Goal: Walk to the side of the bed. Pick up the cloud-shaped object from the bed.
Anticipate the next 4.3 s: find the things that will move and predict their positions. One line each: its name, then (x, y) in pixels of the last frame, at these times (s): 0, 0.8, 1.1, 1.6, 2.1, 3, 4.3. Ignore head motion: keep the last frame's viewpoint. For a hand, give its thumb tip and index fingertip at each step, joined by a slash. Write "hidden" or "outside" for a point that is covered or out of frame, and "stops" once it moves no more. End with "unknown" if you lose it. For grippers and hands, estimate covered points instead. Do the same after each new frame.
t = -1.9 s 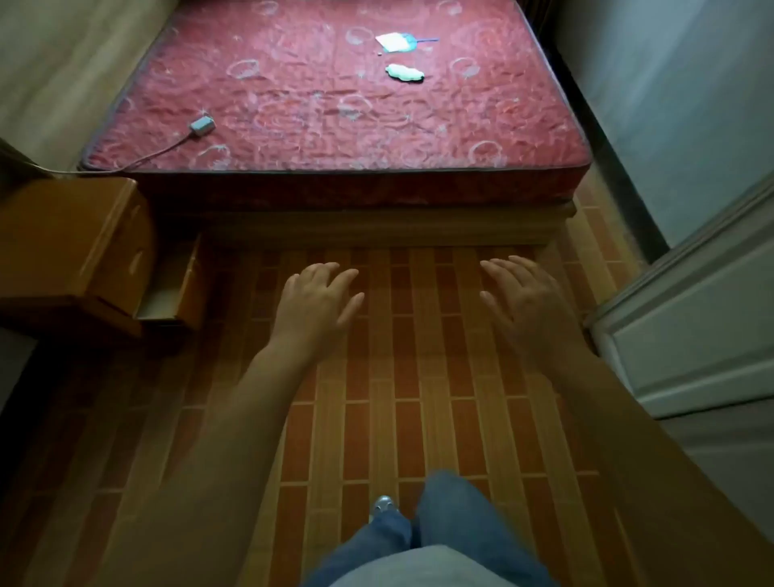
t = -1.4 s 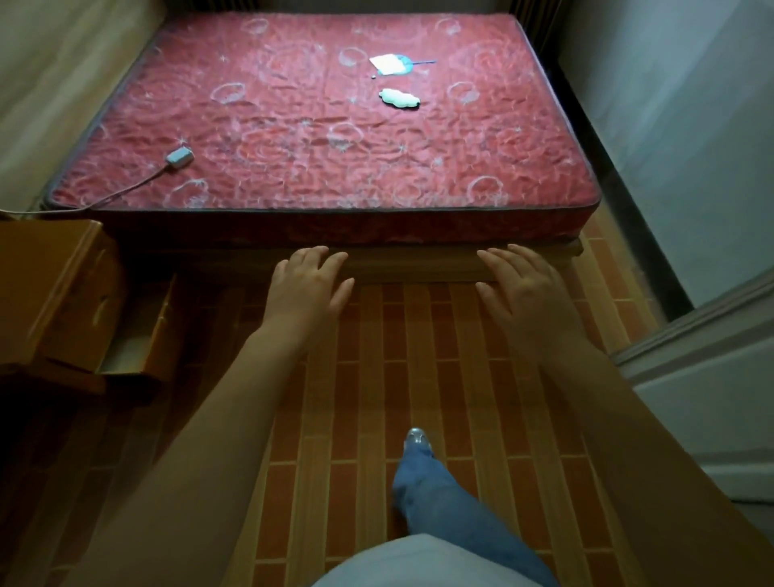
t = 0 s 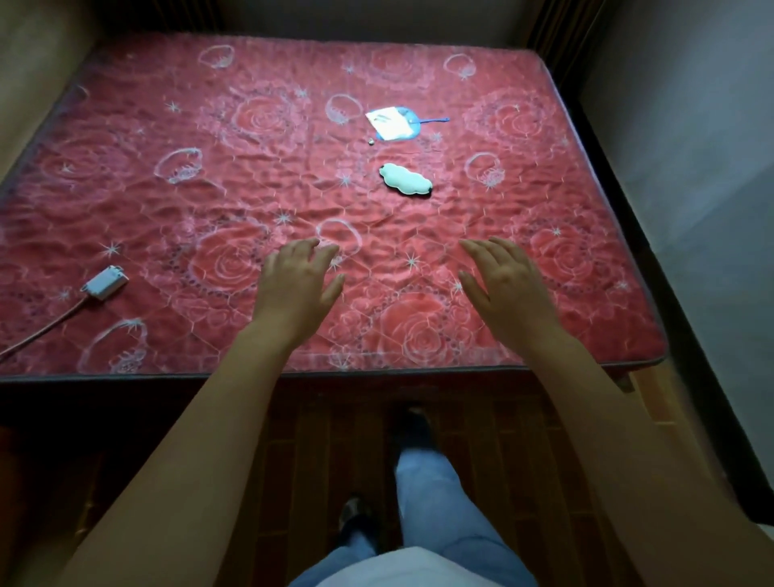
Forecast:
pale green cloud-shaped eye mask with black strap: (405, 180) (405, 180) (405, 180) (405, 180) (405, 180) (405, 180) (435, 168)
left hand: (340, 273)/(333, 246) (413, 165)/(402, 147) (412, 159)/(403, 140) (394, 181)/(389, 165) (387, 219)/(383, 206) (391, 247)/(377, 220) (395, 210)/(383, 197)
right hand: (461, 271)/(465, 241) (498, 160)/(498, 140) (497, 145)/(496, 131) (460, 172)/(462, 154) (436, 215)/(437, 201) (426, 195)/(436, 194) (450, 174)/(448, 165)

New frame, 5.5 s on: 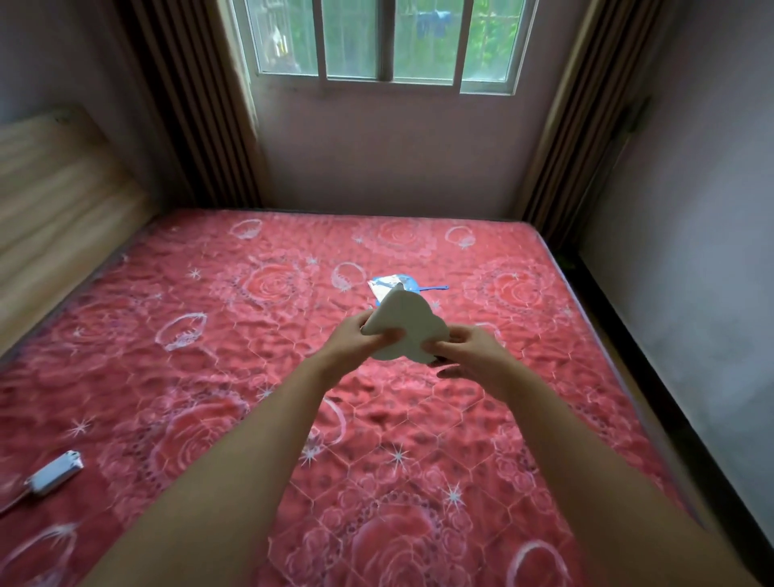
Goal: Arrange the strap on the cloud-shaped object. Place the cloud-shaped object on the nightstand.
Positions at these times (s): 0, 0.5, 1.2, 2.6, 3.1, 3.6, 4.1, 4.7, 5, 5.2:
pale green cloud-shaped eye mask with black strap: (403, 324) (386, 307) (332, 296) (261, 292) (263, 294) (254, 305) (280, 318) (158, 413) outside outside
left hand: (404, 336)/(404, 321) (379, 313)/(382, 308) (323, 300)/(323, 294) (246, 294)/(242, 288) (242, 299)/(238, 291) (233, 312)/(231, 300) (265, 330)/(257, 319) (142, 441)/(126, 446) outside outside
right hand: (423, 345)/(419, 336) (420, 336)/(419, 342) (387, 324)/(394, 328) (387, 292)/(389, 297) (341, 302)/(339, 322) (324, 322)/(324, 333) (390, 321)/(397, 333) (293, 378)/(286, 389) (96, 502)/(85, 527) outside

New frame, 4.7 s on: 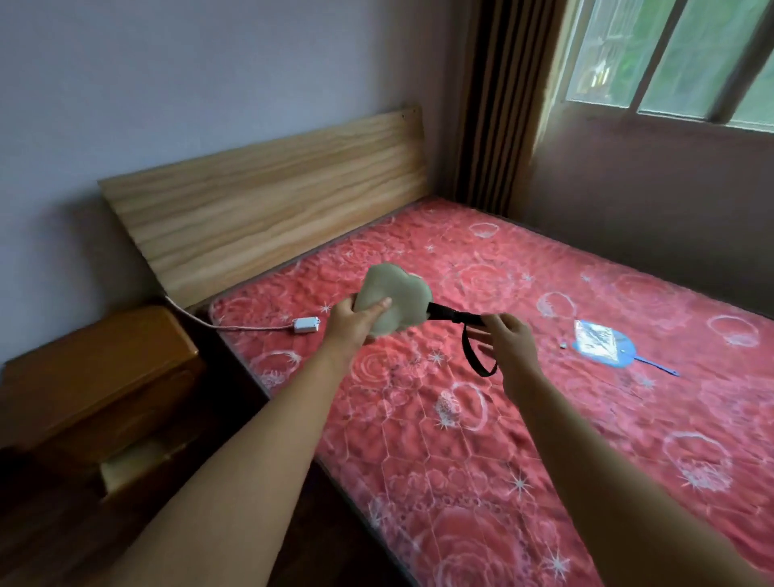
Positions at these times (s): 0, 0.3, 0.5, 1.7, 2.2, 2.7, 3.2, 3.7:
pale green cloud-shaped eye mask with black strap: (393, 299) (256, 328) (157, 357) outside outside (9, 305) (64, 318) (83, 334)
left hand: (390, 299)/(380, 298) (248, 326)/(243, 333) (141, 358)/(140, 364) outside outside outside (56, 317)/(55, 325) (75, 333)/(69, 341)
right hand: (485, 320)/(477, 323) (354, 318)/(347, 324) (265, 324)/(257, 331) (56, 334)/(54, 343) (58, 290)/(56, 295) (68, 284)/(70, 286) (111, 300)/(111, 301) (124, 313)/(125, 315)

